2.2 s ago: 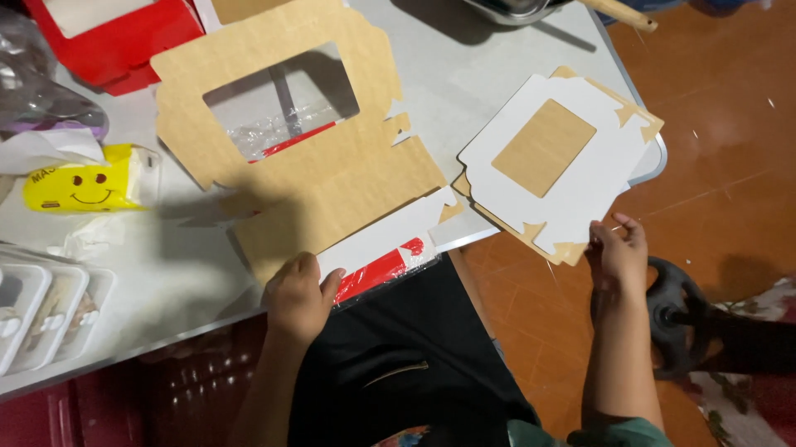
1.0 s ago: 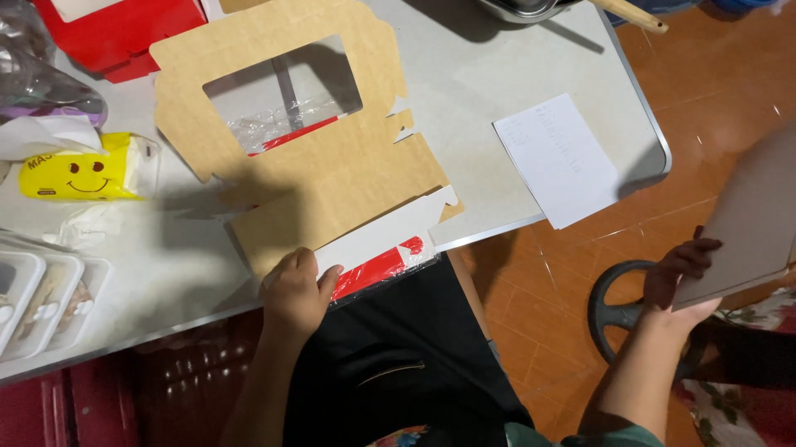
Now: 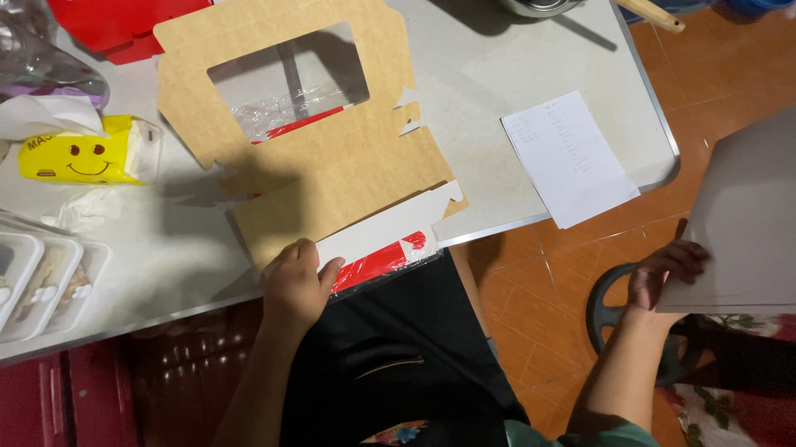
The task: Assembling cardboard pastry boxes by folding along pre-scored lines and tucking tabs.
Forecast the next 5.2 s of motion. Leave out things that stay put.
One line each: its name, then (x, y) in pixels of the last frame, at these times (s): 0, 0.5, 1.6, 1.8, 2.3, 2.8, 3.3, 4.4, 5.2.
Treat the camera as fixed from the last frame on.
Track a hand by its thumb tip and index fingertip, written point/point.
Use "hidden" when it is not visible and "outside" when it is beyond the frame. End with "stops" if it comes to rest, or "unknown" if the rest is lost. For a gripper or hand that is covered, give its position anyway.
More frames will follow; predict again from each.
brown cardboard pastry box with window lid: (320, 143) (321, 134) (309, 142) (313, 142) (311, 138) (307, 141) (313, 143) (294, 192) (282, 190)
stack of flat white and brown box blanks: (746, 217) (687, 177) (566, 166) stops
left hand: (339, 258)/(311, 266) (341, 260)/(316, 235) (305, 268)/(322, 260) (321, 246)/(316, 236) (314, 242)/(295, 227) (237, 257)/(251, 236) (244, 259)/(262, 241) (360, 279)/(355, 283) (364, 234)/(371, 212)
right hand: (700, 260)/(691, 221) (674, 254)/(688, 223) (585, 214)/(627, 199) (461, 244)/(463, 222) (358, 278)/(347, 247) (373, 252)/(372, 225) (367, 261)/(375, 258) (411, 234)/(402, 178) (378, 267)/(384, 225)

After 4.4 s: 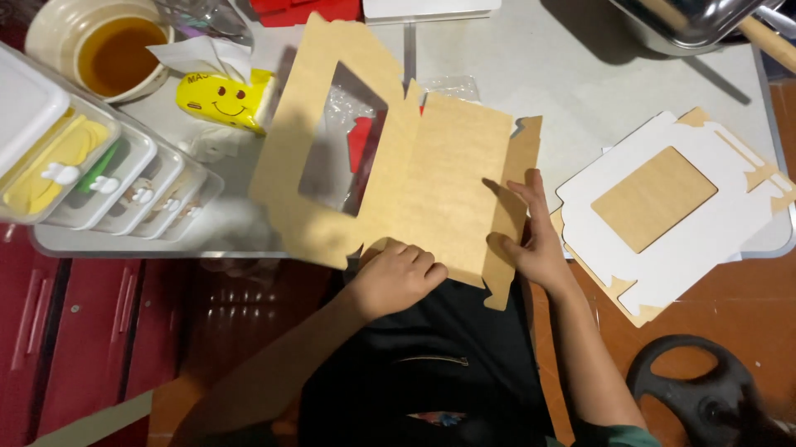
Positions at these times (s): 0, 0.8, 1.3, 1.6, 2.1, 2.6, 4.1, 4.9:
brown cardboard pastry box with window lid: (398, 171) (384, 168) (382, 167) (384, 168) (384, 167) (384, 168) (376, 186) (371, 187)
left hand: (434, 268)/(428, 271) (448, 227)/(459, 208) (474, 237)/(462, 193) (473, 241)/(464, 198) (467, 242)/(463, 201) (452, 240)/(450, 235) (456, 257)/(454, 258) (459, 256)/(455, 265)
right hand: (498, 238)/(506, 182) (455, 262)/(470, 224) (460, 264)/(473, 227) (458, 263)/(469, 208) (456, 265)/(468, 214) (516, 268)/(501, 247) (491, 255)/(500, 258) (473, 265)/(468, 256)

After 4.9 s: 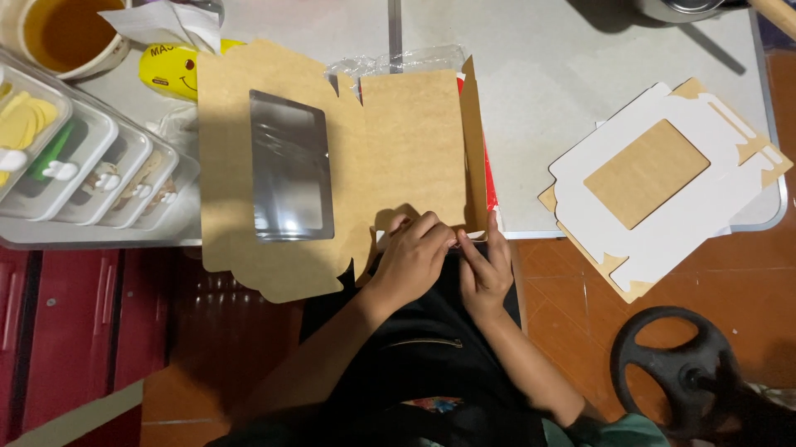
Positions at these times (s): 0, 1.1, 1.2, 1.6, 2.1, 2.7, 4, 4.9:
brown cardboard pastry box with window lid: (357, 166) (353, 166) (368, 159) (411, 157) (409, 167) (408, 161) (420, 152) (414, 150)
left hand: (451, 237)/(447, 246) (364, 253)/(360, 251) (374, 260)/(377, 244) (402, 264)/(406, 310) (402, 271)/(388, 250) (399, 260)/(384, 266) (403, 249)/(392, 235) (402, 240)/(399, 239)
right hand: (465, 245)/(460, 236) (469, 238)/(464, 238) (466, 239)/(463, 238) (479, 234)/(475, 236) (478, 233)/(476, 232) (475, 239)/(471, 237) (434, 246)/(450, 239) (429, 247)/(439, 247)

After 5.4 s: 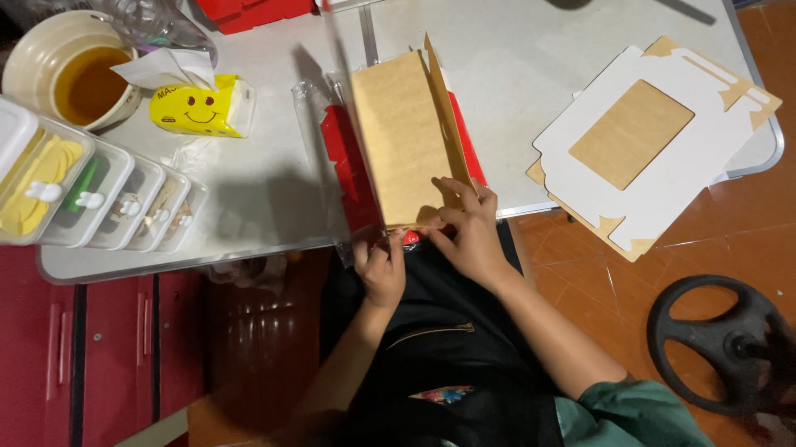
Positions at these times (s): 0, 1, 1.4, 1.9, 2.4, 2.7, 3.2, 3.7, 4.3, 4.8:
brown cardboard pastry box with window lid: (396, 142) (394, 135) (400, 127) (403, 128) (405, 128) (417, 131) (418, 133) (420, 132) (423, 131) (428, 132)
left hand: (402, 227)/(401, 229) (401, 218)/(400, 215) (395, 212)/(389, 211) (393, 213)/(389, 212) (386, 210)/(379, 209) (388, 210)/(382, 204) (389, 217)/(391, 215) (387, 210)/(389, 207) (388, 208)/(390, 204) (394, 214)/(395, 213)
right hand: (422, 230)/(430, 227) (422, 216)/(434, 219) (423, 221)/(425, 204) (404, 222)/(401, 213) (402, 220)/(401, 216) (404, 218)/(387, 218) (405, 216)/(382, 185) (409, 222)/(408, 220) (407, 219)/(410, 220) (410, 226)/(414, 222)

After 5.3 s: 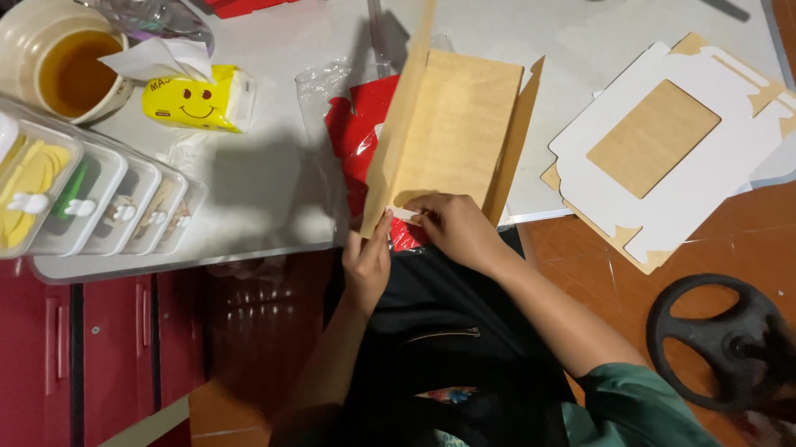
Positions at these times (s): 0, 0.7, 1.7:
left hand: (390, 227)/(396, 213) (394, 217)/(402, 212) (388, 219)/(362, 219)
right hand: (421, 220)/(409, 208) (411, 228)/(400, 217) (411, 230)/(393, 226)

